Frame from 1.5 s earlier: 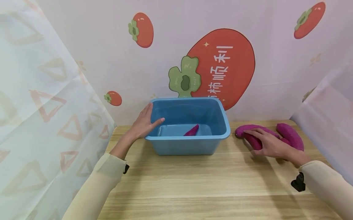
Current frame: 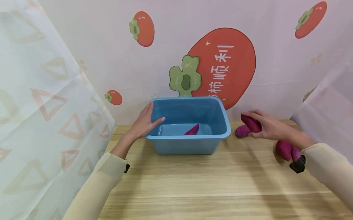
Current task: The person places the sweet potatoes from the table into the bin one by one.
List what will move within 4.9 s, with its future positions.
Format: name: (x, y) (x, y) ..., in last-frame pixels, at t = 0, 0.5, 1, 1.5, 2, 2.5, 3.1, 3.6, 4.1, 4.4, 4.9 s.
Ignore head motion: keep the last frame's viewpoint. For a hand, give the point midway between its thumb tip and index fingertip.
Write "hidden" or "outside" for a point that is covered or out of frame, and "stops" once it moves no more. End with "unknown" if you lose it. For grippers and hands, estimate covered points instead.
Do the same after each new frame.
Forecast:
short dark purple sweet potato: (251, 123) (250, 116) (244, 111) (236, 108) (227, 106) (218, 106) (209, 105) (200, 104) (175, 130) stops
right hand: (247, 126) (244, 119) (238, 113) (231, 110) (223, 109) (214, 109) (204, 109) (197, 108) (194, 107) (197, 107) (201, 108)

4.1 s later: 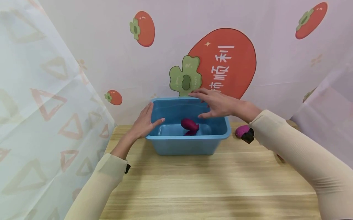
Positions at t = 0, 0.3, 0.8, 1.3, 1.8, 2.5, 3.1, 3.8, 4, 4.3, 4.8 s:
right hand: (195, 107) (197, 107) (201, 108) (211, 107) (220, 108) (228, 109) (236, 112) (240, 116) (241, 119) (241, 121) (242, 126)

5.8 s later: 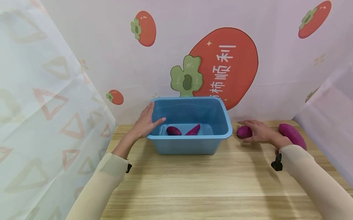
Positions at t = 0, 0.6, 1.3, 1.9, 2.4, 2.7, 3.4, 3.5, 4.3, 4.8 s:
long purple sweet potato: (258, 131) (258, 131) (258, 130) (258, 130) (258, 130) (258, 129) (259, 127) (260, 126) (263, 123) (265, 120)
right hand: (241, 133) (241, 134) (240, 133) (240, 132) (241, 133) (241, 131) (241, 129) (242, 128) (245, 125) (246, 122)

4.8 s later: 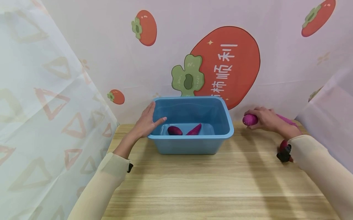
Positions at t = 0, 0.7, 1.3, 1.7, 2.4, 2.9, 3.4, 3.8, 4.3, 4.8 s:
long purple sweet potato: (267, 120) (268, 113) (266, 108) (263, 105) (257, 102) (250, 100) (243, 99) (236, 100) (229, 100) (223, 100)
right hand: (247, 122) (247, 117) (245, 113) (240, 110) (235, 109) (229, 107) (223, 107) (217, 108) (210, 110) (204, 109)

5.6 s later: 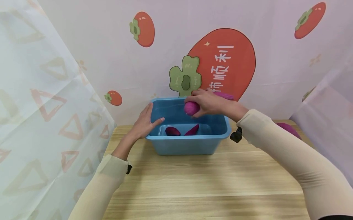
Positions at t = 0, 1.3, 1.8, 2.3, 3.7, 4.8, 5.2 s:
long purple sweet potato: (208, 102) (195, 123) stops
right hand: (189, 112) (182, 109) (186, 107) (191, 106) (215, 113) (232, 119) (238, 122)

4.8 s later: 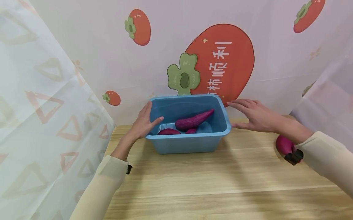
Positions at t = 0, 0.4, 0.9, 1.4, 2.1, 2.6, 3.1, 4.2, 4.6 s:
right hand: (232, 116) (238, 119) (244, 123) (251, 128) (258, 132) (264, 134) (269, 136) (274, 139) (274, 140)

